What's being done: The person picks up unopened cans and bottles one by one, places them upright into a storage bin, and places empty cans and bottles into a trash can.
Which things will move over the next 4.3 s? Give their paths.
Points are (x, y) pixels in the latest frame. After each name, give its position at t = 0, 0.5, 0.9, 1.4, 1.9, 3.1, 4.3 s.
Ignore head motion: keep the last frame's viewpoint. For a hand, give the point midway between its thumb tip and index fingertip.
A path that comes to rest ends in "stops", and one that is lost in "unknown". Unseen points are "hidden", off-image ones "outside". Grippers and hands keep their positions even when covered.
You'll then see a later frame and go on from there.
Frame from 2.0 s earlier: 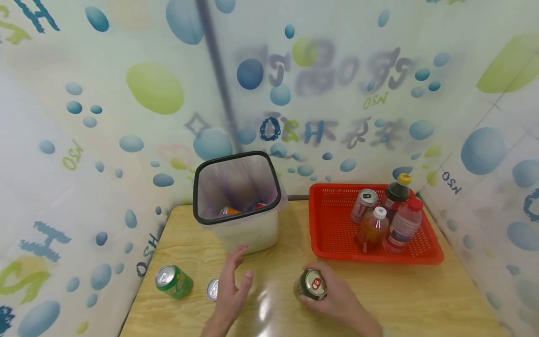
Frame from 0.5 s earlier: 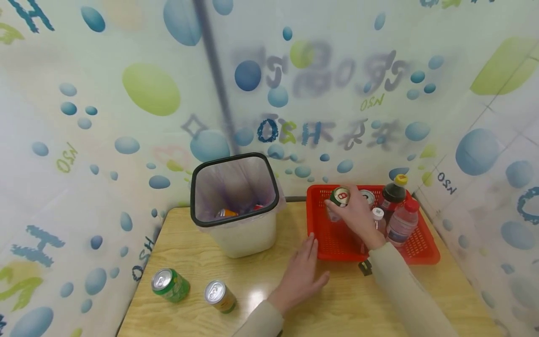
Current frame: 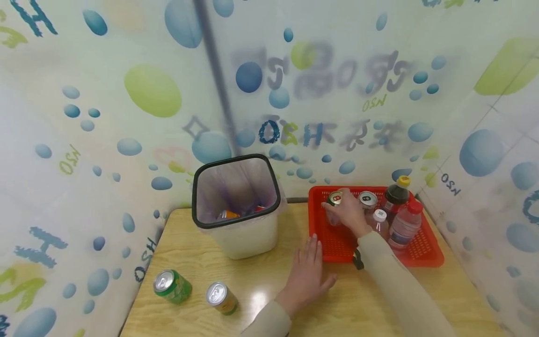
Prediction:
right hand: (327, 199) (325, 205) (328, 203) (323, 196) (351, 206) unknown

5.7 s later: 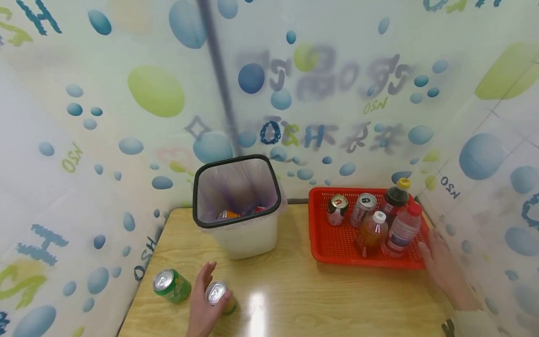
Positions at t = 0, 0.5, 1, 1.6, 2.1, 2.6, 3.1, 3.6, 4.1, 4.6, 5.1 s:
slim orange can with silver top: (221, 298) (222, 297) (225, 296) (253, 284) (293, 262) (320, 234) (334, 223) (340, 220) (343, 224) stops
left hand: (216, 276) (221, 283) (228, 288) (259, 279) (300, 258) (329, 231) (341, 221) (345, 216) (347, 224) (342, 227) (341, 225)

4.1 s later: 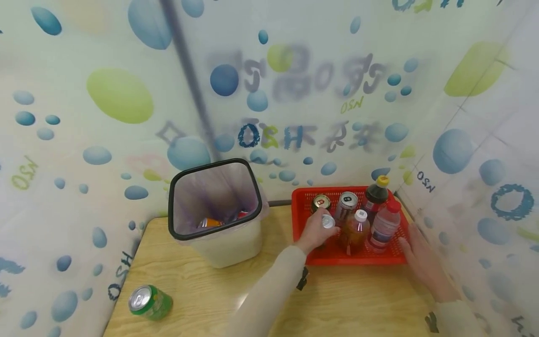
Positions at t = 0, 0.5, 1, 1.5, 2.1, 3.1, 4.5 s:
left hand: (331, 224) (326, 228) (324, 225) (325, 223) (325, 228) (285, 258) (155, 273)

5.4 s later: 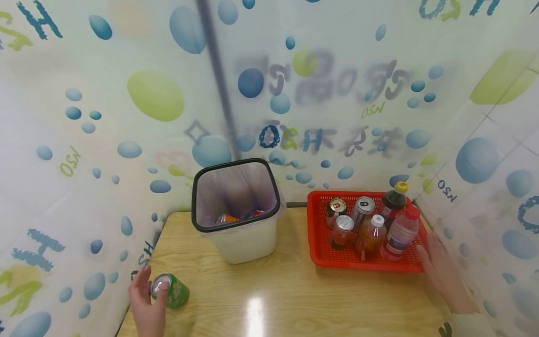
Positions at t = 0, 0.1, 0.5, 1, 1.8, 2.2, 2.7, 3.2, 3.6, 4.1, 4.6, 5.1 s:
green soda can: (170, 291) (170, 291) (170, 291) (169, 290) (169, 289) (181, 282) (221, 285) (270, 272) (292, 259) (314, 245) (328, 234) (334, 237)
left hand: (148, 272) (149, 272) (154, 274) (162, 276) (165, 276) (181, 271) (226, 278) (276, 270) (299, 258) (321, 244) (334, 230) (338, 233)

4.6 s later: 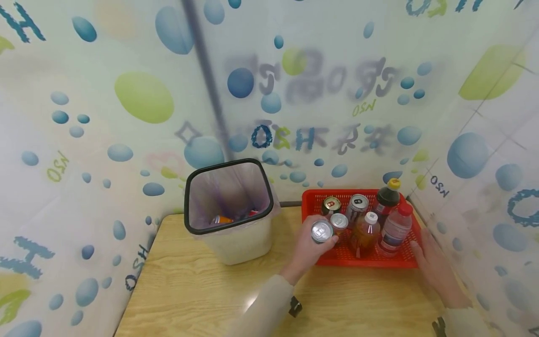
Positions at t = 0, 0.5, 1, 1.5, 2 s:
green soda can: (322, 233) (328, 235) (330, 241) stops
left hand: (328, 228) (333, 231) (333, 239) stops

